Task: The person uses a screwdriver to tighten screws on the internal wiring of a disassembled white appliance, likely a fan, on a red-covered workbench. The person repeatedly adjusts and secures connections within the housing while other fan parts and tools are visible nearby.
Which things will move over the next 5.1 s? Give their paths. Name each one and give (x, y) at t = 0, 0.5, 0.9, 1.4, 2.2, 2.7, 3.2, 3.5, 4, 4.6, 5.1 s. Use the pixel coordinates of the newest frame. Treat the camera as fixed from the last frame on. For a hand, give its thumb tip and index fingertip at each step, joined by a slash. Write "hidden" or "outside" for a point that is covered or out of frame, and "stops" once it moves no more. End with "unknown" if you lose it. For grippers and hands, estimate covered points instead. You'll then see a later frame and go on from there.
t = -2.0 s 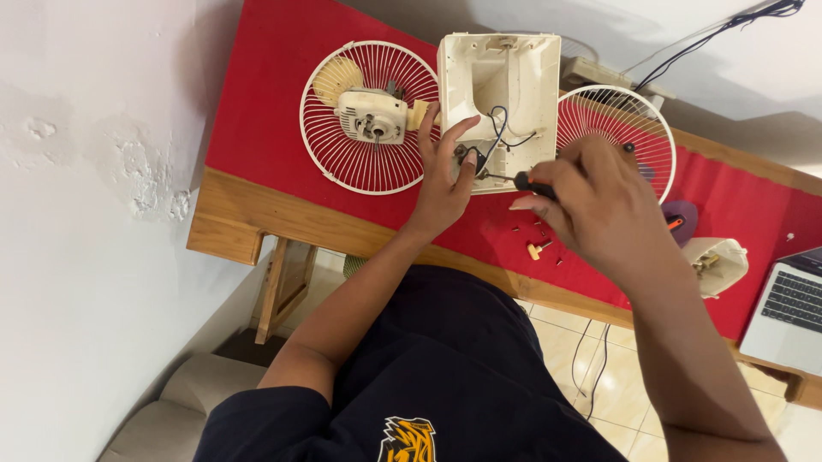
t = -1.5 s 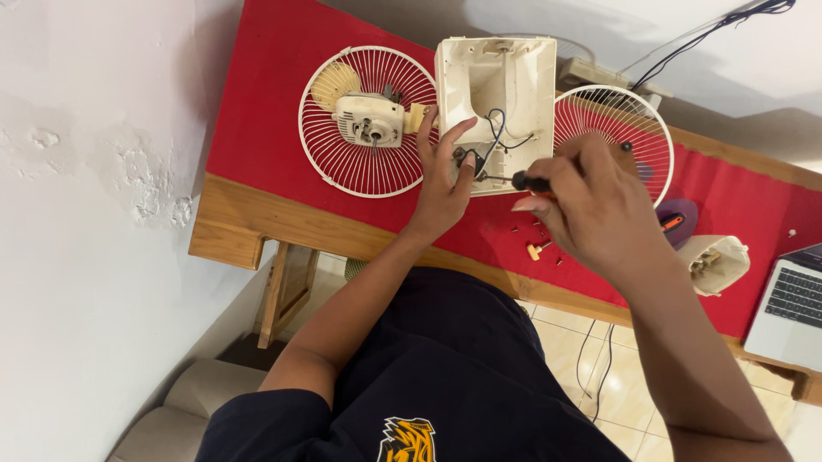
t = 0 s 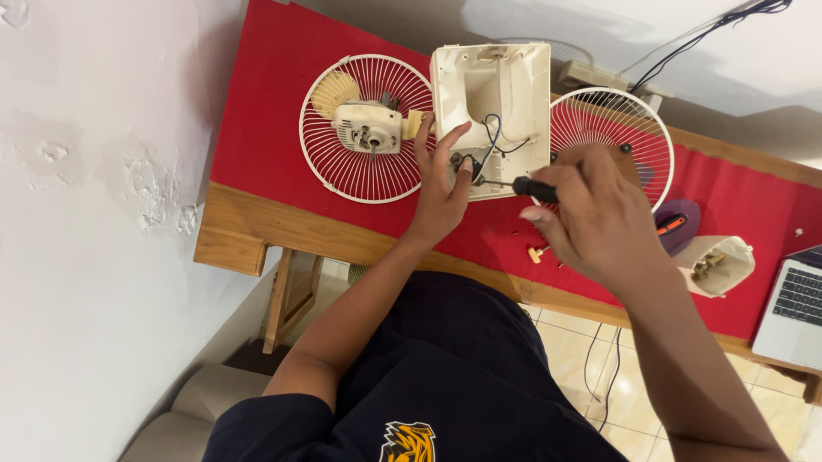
right hand: (527, 211)/(542, 179) (526, 213)/(551, 184) (518, 204)/(548, 181) (521, 201)/(544, 182) (549, 206)/(552, 173) (543, 208)/(550, 182) (543, 209)/(551, 172) (527, 204)/(555, 185) (545, 206)/(542, 186) (531, 204)/(536, 183) (528, 204)/(533, 185)

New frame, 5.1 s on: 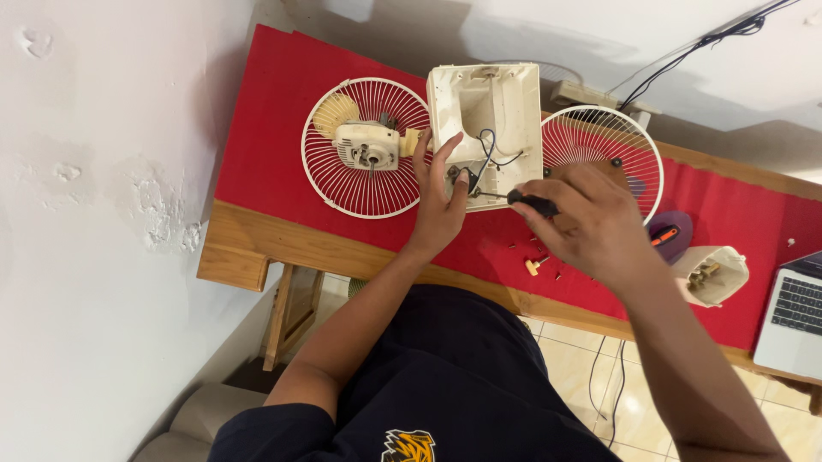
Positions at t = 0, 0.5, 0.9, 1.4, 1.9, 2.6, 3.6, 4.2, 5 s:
black and orange screwdriver: (518, 198) (525, 201) (526, 207) (525, 213) (529, 207) (536, 204) (521, 205) (526, 196) (552, 203)
white fan body with open base housing: (485, 136) (485, 139) (490, 150) (491, 152) (493, 155) (486, 145) (480, 139) (489, 146) (487, 142)
right hand: (518, 208)/(522, 189) (531, 221)/(529, 195) (523, 219)/(536, 188) (517, 217)/(538, 195) (528, 201)/(522, 183) (535, 209)/(566, 187) (525, 219)/(530, 196) (518, 174)/(545, 189) (523, 170)/(522, 172)

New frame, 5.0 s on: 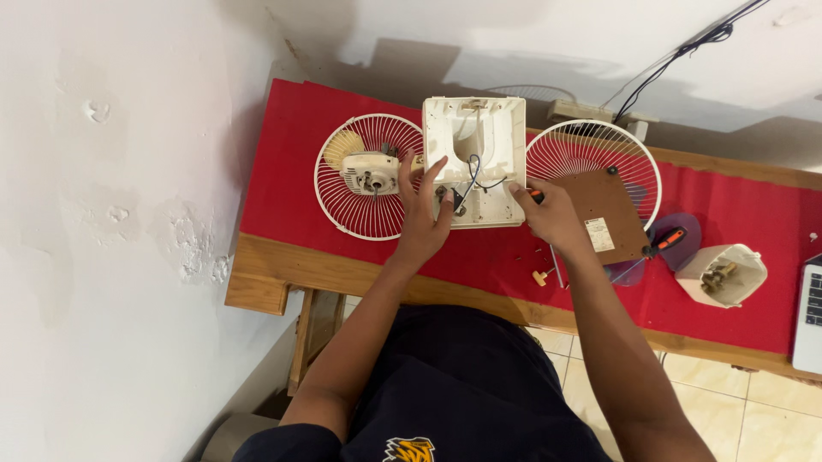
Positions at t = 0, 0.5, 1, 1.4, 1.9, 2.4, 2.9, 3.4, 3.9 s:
black and orange screwdriver: (543, 214) (529, 215) (531, 212) (542, 229) (652, 313) (622, 292) (614, 291) stops
brown base plate with black feet: (593, 217) (593, 217) (593, 217) (593, 217) (593, 217) (593, 217) (593, 217) (595, 213) (615, 172)
left hand: (451, 195)/(447, 164) (461, 212)/(449, 179) (458, 200)/(456, 174) (459, 199)/(453, 174) (460, 200)/(458, 175) (464, 199)/(460, 175) (461, 202)/(459, 177) stops
right hand: (512, 185)/(514, 187) (506, 189)/(506, 190) (512, 186)/(516, 181) (520, 203)/(527, 199) (669, 293)/(684, 291) (636, 275)/(657, 282) (656, 259)/(692, 263) (642, 236)/(639, 238) (638, 230)/(632, 214)

